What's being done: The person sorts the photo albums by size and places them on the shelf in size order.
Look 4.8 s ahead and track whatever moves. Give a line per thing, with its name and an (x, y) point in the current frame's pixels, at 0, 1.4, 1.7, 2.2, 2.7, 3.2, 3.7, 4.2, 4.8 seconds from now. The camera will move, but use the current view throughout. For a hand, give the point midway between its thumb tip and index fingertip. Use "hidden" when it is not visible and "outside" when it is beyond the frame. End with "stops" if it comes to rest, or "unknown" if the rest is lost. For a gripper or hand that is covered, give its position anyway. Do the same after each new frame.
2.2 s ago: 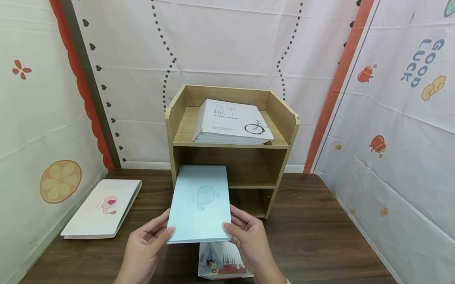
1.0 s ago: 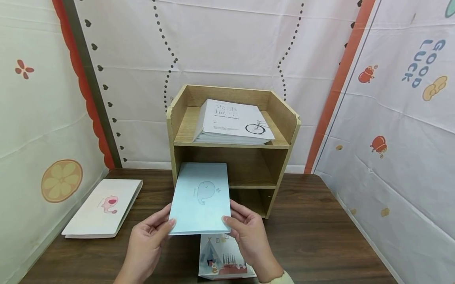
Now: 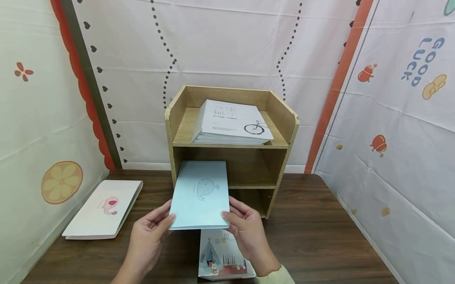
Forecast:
light blue photo album with whale: (200, 193) (201, 189) (201, 188) (201, 188) (201, 187) (201, 186) stops
left hand: (170, 208) (170, 203) (171, 202) (171, 200) (171, 199) (171, 198) stops
right hand: (222, 204) (221, 200) (221, 200) (221, 199) (221, 198) (221, 197) stops

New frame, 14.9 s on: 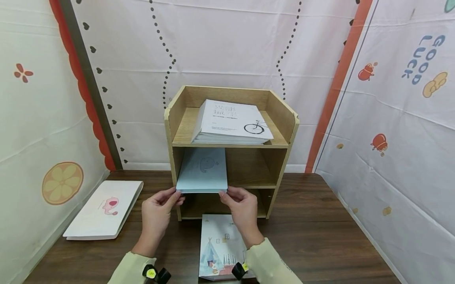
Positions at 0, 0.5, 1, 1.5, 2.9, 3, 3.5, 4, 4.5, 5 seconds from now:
left hand: (175, 191) (175, 191) (175, 190) (175, 189) (175, 188) (176, 188) (176, 188) (176, 188) (175, 190) (169, 198)

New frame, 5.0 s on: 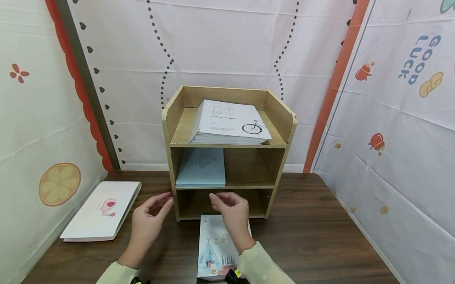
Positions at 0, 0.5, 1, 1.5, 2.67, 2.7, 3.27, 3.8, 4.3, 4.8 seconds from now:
left hand: (167, 199) (152, 205) (134, 209) (117, 209) (89, 208) (88, 208) (84, 212) stops
right hand: (209, 197) (188, 209) (172, 212) (167, 213) (151, 218) (150, 218) (145, 217) (134, 215) (132, 213) (129, 215)

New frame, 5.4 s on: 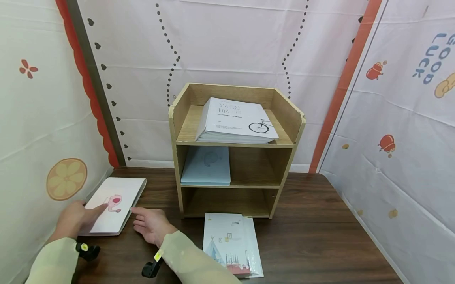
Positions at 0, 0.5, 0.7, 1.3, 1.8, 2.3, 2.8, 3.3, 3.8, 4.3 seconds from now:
white photo album with pink elephant: (109, 205) (110, 205) (109, 205) (110, 205) (110, 205) (112, 205) (114, 205) (117, 203) stops
right hand: (131, 212) (127, 212) (125, 213) (123, 213) (122, 214) (125, 212) (127, 211) (131, 208) stops

